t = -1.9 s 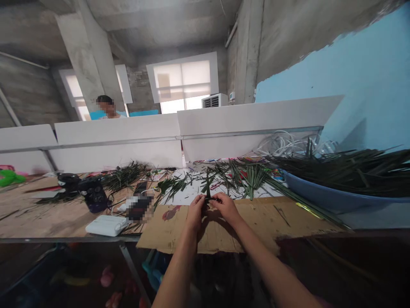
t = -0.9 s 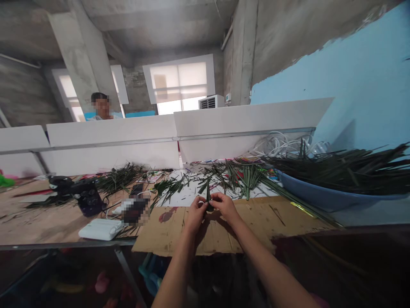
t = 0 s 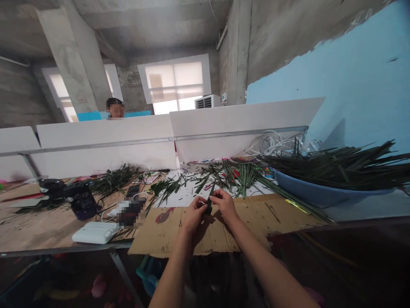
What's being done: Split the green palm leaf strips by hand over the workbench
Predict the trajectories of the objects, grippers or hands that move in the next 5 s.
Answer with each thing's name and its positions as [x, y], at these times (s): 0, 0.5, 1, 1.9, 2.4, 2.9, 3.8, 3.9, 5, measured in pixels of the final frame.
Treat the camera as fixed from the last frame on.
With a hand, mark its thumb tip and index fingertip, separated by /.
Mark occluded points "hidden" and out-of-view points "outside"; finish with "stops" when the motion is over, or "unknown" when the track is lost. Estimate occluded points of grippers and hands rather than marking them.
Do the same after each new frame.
right hand: [210, 196]/[213, 197] [217, 192]/[220, 192] [215, 193]/[217, 194] [209, 200]/[210, 200] [213, 194]/[215, 196] [220, 191]/[221, 192] [215, 191]/[220, 194] stops

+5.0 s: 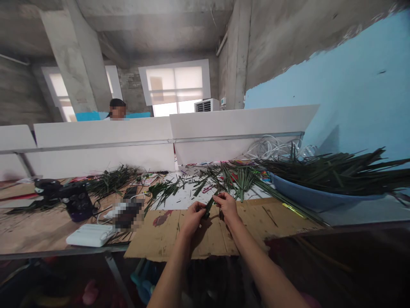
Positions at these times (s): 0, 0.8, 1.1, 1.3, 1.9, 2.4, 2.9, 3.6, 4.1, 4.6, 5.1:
green palm leaf strip: [209, 206] [210, 207] [210, 207] [211, 208] [210, 207] [208, 205] [210, 205] [208, 205] [209, 206] [196, 203] [196, 204]
left hand: [209, 209]/[205, 209] [208, 212]/[206, 211] [208, 213]/[206, 211] [208, 213]/[207, 211] [209, 213]/[210, 206] [207, 210]/[208, 204] [210, 210]/[210, 206] [208, 208]/[208, 205] [210, 208]/[208, 207] [198, 203]/[195, 203] [197, 205]/[193, 203]
right hand: [213, 195]/[218, 198] [215, 194]/[218, 196] [216, 195]/[219, 199] [216, 195]/[219, 197] [215, 195]/[216, 196] [209, 203]/[210, 201] [213, 196]/[214, 198] [214, 193]/[215, 196] [209, 197]/[213, 200] [207, 212]/[199, 202] [199, 214]/[196, 205]

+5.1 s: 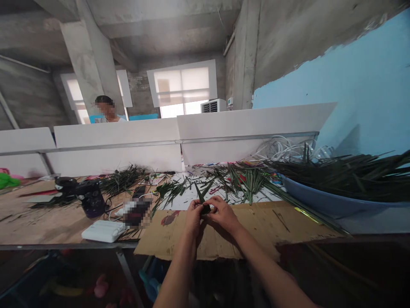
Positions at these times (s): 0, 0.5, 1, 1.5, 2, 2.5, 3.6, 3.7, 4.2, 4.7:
green palm leaf strip: [204, 204] [204, 202] [206, 201] [208, 201] [211, 202] [213, 204] [217, 207] [217, 207] [210, 204] [214, 204]
left hand: [204, 206]/[201, 203] [204, 204]/[202, 200] [206, 205]/[204, 202] [207, 205]/[207, 204] [213, 208]/[211, 206] [216, 208]/[213, 206] [217, 213]/[215, 208] [217, 213]/[216, 208] [209, 205]/[208, 201] [211, 203]/[212, 206]
right hand: [206, 215]/[203, 206] [207, 210]/[205, 205] [208, 206]/[207, 205] [211, 204]/[213, 208] [212, 202]/[214, 202] [213, 203]/[216, 204] [218, 200]/[220, 201] [218, 199]/[221, 200] [213, 202]/[211, 197] [214, 201]/[218, 202]

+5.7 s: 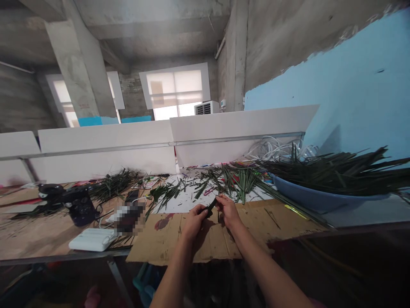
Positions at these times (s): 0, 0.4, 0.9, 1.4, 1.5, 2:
right hand: [216, 197]/[217, 200] [216, 197]/[217, 201] [209, 203]/[211, 203] [213, 197]/[213, 203] stops

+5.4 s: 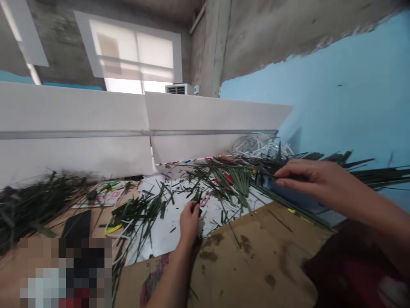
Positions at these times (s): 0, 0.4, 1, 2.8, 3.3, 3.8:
black-framed eyeglasses: [268, 179] [251, 201] [234, 224] hidden hidden hidden

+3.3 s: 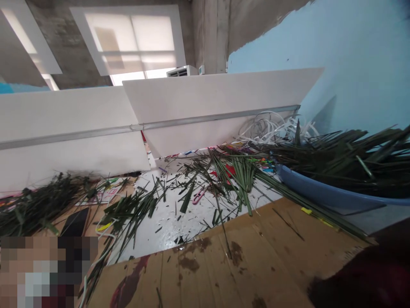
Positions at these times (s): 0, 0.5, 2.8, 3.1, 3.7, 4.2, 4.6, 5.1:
green palm leaf strip: hidden [174, 201] [200, 208] [199, 198] [185, 208] [194, 194] [184, 198] [188, 211]

